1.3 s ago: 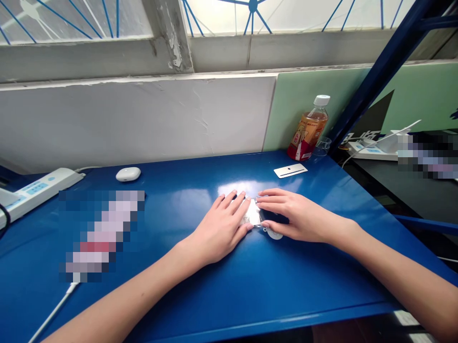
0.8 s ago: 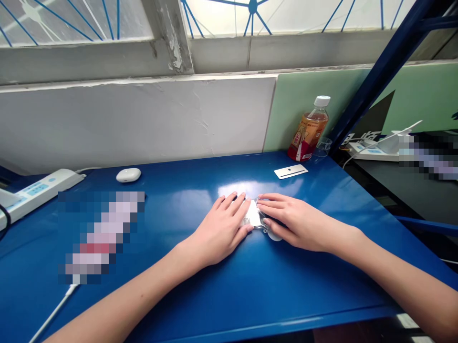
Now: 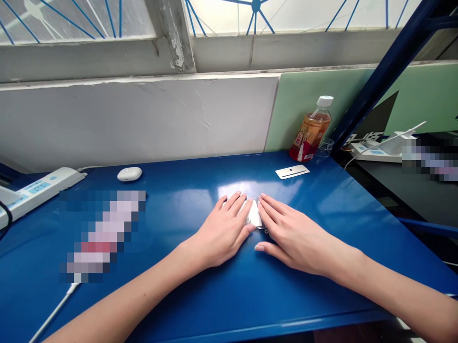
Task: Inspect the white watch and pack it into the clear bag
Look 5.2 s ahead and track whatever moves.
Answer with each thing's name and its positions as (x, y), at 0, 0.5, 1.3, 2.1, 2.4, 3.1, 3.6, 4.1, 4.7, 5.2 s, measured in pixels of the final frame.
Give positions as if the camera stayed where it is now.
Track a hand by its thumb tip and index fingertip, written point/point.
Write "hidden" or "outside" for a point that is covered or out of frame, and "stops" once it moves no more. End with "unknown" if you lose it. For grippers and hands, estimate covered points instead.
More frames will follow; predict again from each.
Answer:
white wristwatch: hidden hidden (273, 198) (265, 205) (262, 211) (262, 215) (260, 214) stops
clear plastic bag with white card insert: (254, 214) (253, 214) (262, 210) (265, 214) (261, 221) stops
left hand: (253, 226)/(253, 203) (253, 226)/(255, 202) (249, 213)/(256, 200) (235, 205)/(241, 208) (238, 210)/(243, 218) (238, 220)/(241, 209) (235, 212)/(237, 205) (256, 251)/(249, 199) (257, 254)/(251, 196) (258, 255)/(251, 197)
right hand: (255, 247)/(253, 210) (264, 215)/(254, 208) (281, 188)/(277, 189) (271, 190)/(269, 194) (268, 196)/(266, 196) (270, 229)/(261, 197) (269, 232)/(257, 197) (277, 240)/(260, 197) (277, 246)/(260, 198) (278, 246)/(260, 196)

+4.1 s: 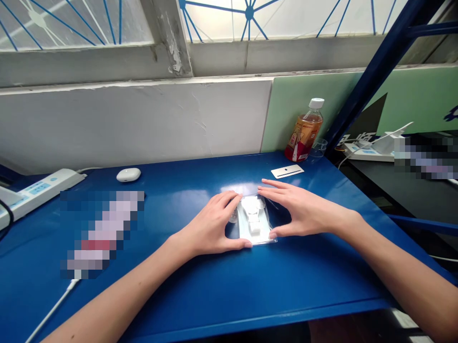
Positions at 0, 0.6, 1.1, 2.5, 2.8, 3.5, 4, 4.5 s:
clear plastic bag with white card insert: (253, 220) (253, 219) (254, 220) (249, 219) (247, 216) stops
left hand: (251, 248)/(245, 198) (252, 251)/(246, 195) (253, 251)/(246, 196) (237, 229)/(238, 195) (239, 228)/(237, 198) (243, 236)/(240, 203) (246, 232)/(241, 205) (246, 236)/(239, 203)
right hand: (271, 237)/(255, 196) (271, 243)/(256, 197) (272, 243)/(255, 195) (266, 220)/(257, 195) (268, 225)/(257, 197) (271, 232)/(262, 202) stops

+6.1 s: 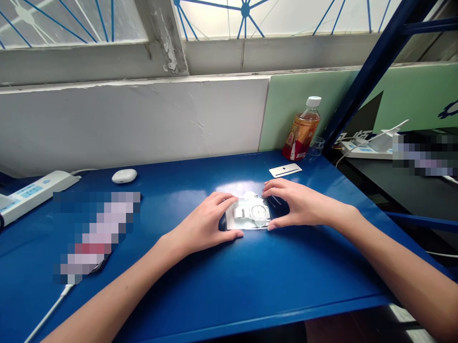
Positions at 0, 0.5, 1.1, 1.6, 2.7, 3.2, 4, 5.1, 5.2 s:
left hand: (242, 235)/(240, 203) (245, 232)/(240, 203) (246, 233)/(242, 202) (243, 231)/(244, 201) (239, 215)/(245, 198) (245, 236)/(246, 202) stops
right hand: (270, 230)/(262, 200) (270, 230)/(261, 200) (270, 230)/(261, 200) (269, 227)/(260, 200) (266, 196)/(263, 203) (264, 219)/(257, 205) (264, 231)/(253, 205) (271, 211)/(262, 200) (270, 211)/(261, 204)

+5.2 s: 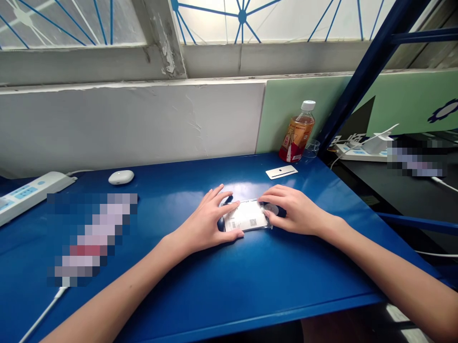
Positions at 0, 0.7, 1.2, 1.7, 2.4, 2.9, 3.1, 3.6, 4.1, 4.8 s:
white wristwatch: hidden hidden hidden hidden hidden (266, 204) (266, 204) (270, 207) (276, 193) (300, 181)
left hand: (241, 238)/(241, 205) (242, 238)/(240, 206) (242, 238)/(241, 207) (236, 235)/(237, 205) (243, 226)/(242, 203) (242, 226)/(239, 203) (242, 226)/(240, 201) (245, 229)/(241, 202) stops
right hand: (266, 212)/(257, 205) (267, 212)/(256, 210) (271, 210)/(255, 202) (269, 211)/(263, 213) (262, 217)/(256, 210) (277, 209)/(273, 205) (279, 208)/(272, 201) (266, 219)/(260, 209) (280, 196)/(274, 190) (303, 160)/(299, 173)

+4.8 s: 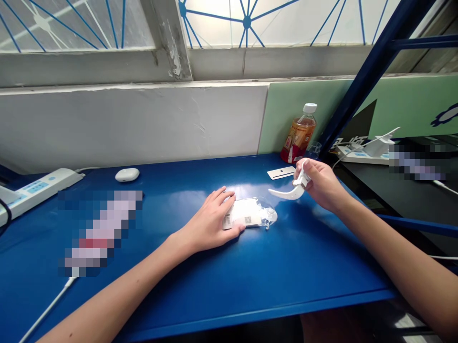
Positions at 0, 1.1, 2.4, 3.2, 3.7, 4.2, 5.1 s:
white wristwatch: (301, 181) (243, 173) (246, 179) (249, 174) stops
clear plastic bag with white card insert: (246, 213) (238, 208) stops
left hand: (243, 228)/(240, 201) (251, 189)/(263, 201) (254, 197)/(266, 212) (262, 198)/(262, 204) (258, 196)/(269, 214) (261, 200)/(269, 212) (260, 198)/(270, 209)
right hand: (303, 160)/(299, 173) (246, 159)/(228, 160) (248, 163)/(224, 173) (253, 158)/(232, 168) (246, 168)/(233, 165) (241, 180)/(228, 169) (245, 167)/(228, 172)

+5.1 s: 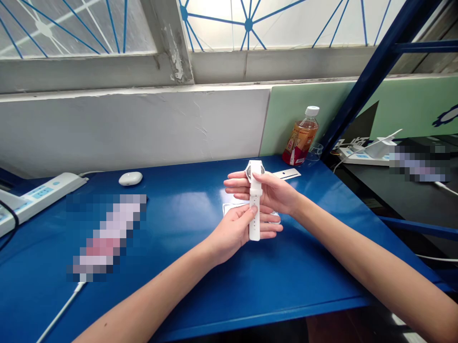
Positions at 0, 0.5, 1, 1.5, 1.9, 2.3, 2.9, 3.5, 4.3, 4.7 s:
white wristwatch: (255, 181) (256, 180) (261, 173) (263, 176) (257, 194) (257, 194) (246, 184) (258, 200) (275, 198) (267, 201)
left hand: (264, 203)/(274, 214) (263, 206)/(277, 215) (238, 188)/(260, 193) (231, 181)/(251, 184) (273, 211)/(278, 214) (267, 206)/(276, 218) (251, 196)/(253, 199) (249, 212)/(256, 194) (252, 234)/(252, 208) (245, 221)/(247, 199)
right hand: (250, 172)/(232, 177) (253, 167)/(234, 176) (266, 153)/(254, 156) (269, 160)/(260, 165) (253, 181)/(239, 180) (280, 151)/(239, 173) (279, 152)/(246, 166) (261, 204)/(258, 197) (280, 197)/(278, 197) (268, 201)/(271, 201)

